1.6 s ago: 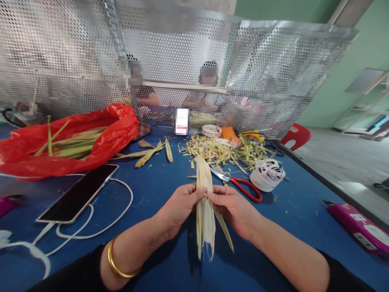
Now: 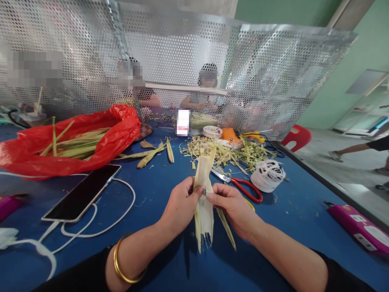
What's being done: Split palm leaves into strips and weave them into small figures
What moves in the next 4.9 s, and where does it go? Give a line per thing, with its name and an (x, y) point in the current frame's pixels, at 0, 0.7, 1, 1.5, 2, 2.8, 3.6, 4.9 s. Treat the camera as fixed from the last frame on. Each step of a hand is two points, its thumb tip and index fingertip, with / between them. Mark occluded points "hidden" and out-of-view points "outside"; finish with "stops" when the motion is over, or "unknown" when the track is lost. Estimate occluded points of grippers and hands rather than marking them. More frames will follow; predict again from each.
pale palm leaf: (204, 201) (204, 195) (203, 195) (201, 194) (202, 188) (199, 183) (199, 180) (210, 197)
left hand: (204, 186)/(204, 190) (208, 184)/(207, 192) (208, 185)/(205, 192) (203, 185)/(201, 193) (200, 184)/(196, 193) (196, 182)/(189, 192) (195, 179)/(191, 189) (216, 192)/(211, 197)
right hand: (207, 195)/(215, 201) (204, 193)/(207, 199) (202, 195)/(207, 201) (203, 196)/(207, 201) (200, 202)/(201, 199) (199, 203)/(203, 205) (202, 198)/(208, 202) (212, 182)/(210, 190)

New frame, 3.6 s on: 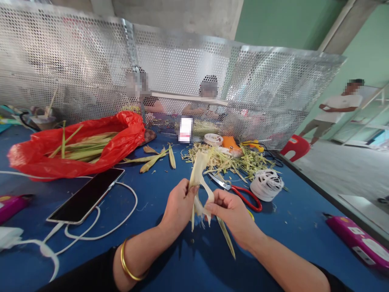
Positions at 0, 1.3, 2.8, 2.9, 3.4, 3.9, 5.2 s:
pale palm leaf: (200, 187) (211, 203) (202, 223) (201, 223) (197, 220) (199, 223) (190, 230)
left hand: (197, 186)/(192, 195) (216, 199)/(211, 204) (212, 192)/(208, 200) (213, 192)/(207, 200) (210, 192)/(204, 201) (216, 198)/(206, 205) (205, 189)/(200, 198)
right hand: (203, 204)/(209, 208) (213, 189)/(211, 197) (207, 198)/(212, 207) (207, 197)/(213, 208) (209, 196)/(215, 207) (210, 193)/(216, 204) (220, 179)/(221, 181)

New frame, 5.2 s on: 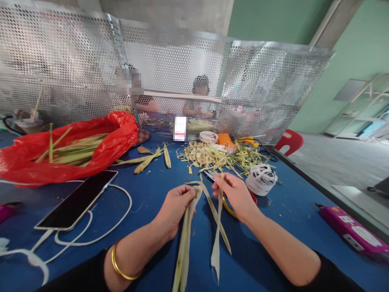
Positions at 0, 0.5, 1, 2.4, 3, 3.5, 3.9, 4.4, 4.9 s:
pale palm leaf: (186, 230) (191, 230) (208, 217) (209, 217) (204, 205) (212, 187) (212, 199) (214, 207) (224, 209)
thin whitish leaf strip: (217, 231) (214, 248) hidden hidden (215, 237) stops
left hand: (200, 187)/(195, 196) (196, 182)/(193, 190) (207, 192)/(204, 197) (208, 195)/(207, 201) (197, 187)/(197, 191) (193, 182)/(186, 192) (205, 197)/(205, 202) (206, 198)/(201, 199) (198, 188)/(191, 194)
right hand: (214, 176)/(216, 178) (190, 218)/(196, 221) (207, 192)/(211, 202) (205, 197)/(201, 198) (211, 189)/(211, 197) (217, 182)/(220, 197) (207, 190)/(210, 198) (203, 194)/(208, 203) (213, 189)/(217, 202)

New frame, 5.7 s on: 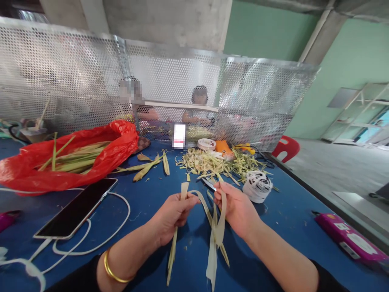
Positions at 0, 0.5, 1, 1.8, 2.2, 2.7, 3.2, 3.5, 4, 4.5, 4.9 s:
pale palm leaf: (223, 211) (218, 206) (194, 178) (204, 172) (206, 169) (199, 174) (196, 174) (195, 172) (200, 164) (193, 184) (180, 186)
greenish leaf edge strip: (175, 234) (188, 229) (179, 193) (144, 162) (136, 165) stops
left hand: (201, 195)/(197, 201) (227, 207)/(222, 218) (195, 158)/(194, 167) (149, 141)/(152, 142) (207, 171)/(206, 184) (203, 170)/(210, 178) (200, 170)/(204, 175) (199, 169)/(202, 174) (205, 171)/(200, 190) (203, 185)/(207, 194) (203, 173)/(202, 182)
right hand: (221, 182)/(217, 186) (223, 176)/(222, 184) (194, 182)/(192, 194) (205, 183)/(203, 194) (206, 182)/(203, 190) (204, 185)/(204, 193) (203, 180)/(204, 192) (204, 179)/(204, 189) (208, 179)/(211, 190) (206, 185)/(205, 194) (214, 195)/(210, 194)

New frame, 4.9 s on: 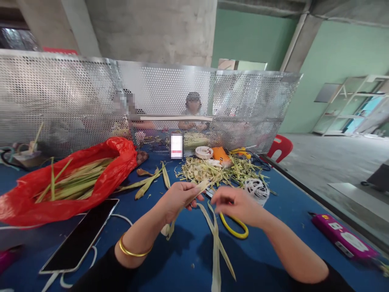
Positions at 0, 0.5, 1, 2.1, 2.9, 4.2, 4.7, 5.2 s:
pale palm leaf: (183, 204) (186, 206) (189, 205) (200, 209) (190, 209) (179, 197) (186, 198) (197, 210)
narrow yellow-green leaf strip: (221, 247) (221, 247) (221, 247) (221, 247) (203, 209) (208, 208) (205, 234) (210, 209)
thin whitish leaf strip: (216, 253) (212, 251) (211, 200) (204, 205) hidden hidden hidden hidden
left hand: (204, 189)/(203, 197) (201, 187)/(204, 191) (201, 184)/(204, 188) (212, 192)/(212, 206) (204, 194)/(204, 203) (196, 181)/(196, 188) (203, 184)/(203, 192) (212, 192)/(212, 201)
right hand: (216, 210)/(212, 208) (212, 257)/(206, 255) (213, 195)/(214, 198) (212, 195)/(215, 200) (207, 210)/(205, 212) (215, 189)/(214, 194) (209, 206)/(211, 208) (213, 193)/(216, 192)

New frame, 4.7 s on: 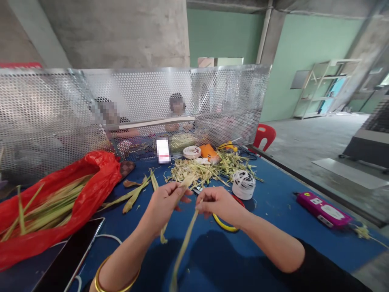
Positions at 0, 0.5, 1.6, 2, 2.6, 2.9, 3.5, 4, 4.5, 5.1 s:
pale palm leaf: (173, 204) (186, 215) (176, 213) (176, 213) (169, 207) (170, 208) (176, 215) (175, 214) (181, 211) (190, 210)
narrow yellow-green leaf strip: (185, 241) (188, 214) hidden hidden hidden hidden hidden hidden hidden hidden
red and yellow scissors: (222, 211) (222, 211) (222, 211) (219, 208) (220, 196) (217, 207) (217, 206) (220, 197) (214, 203) (220, 211)
left hand: (188, 187)/(190, 194) (199, 193)/(201, 202) (189, 188)/(192, 194) (187, 185)/(190, 192) (179, 180)/(182, 186) (181, 182)/(184, 188) (190, 189)/(193, 196) (188, 185)/(191, 193) (188, 184)/(192, 192) (189, 193)/(194, 196)
right hand: (197, 208)/(200, 209) (201, 193)/(203, 193) (229, 214)/(219, 203) (230, 213)/(216, 194) (215, 194)/(211, 184) (211, 211)/(208, 194) (208, 208)/(206, 200) (212, 198)/(211, 190) (210, 200)/(209, 195) (186, 213)/(189, 222)

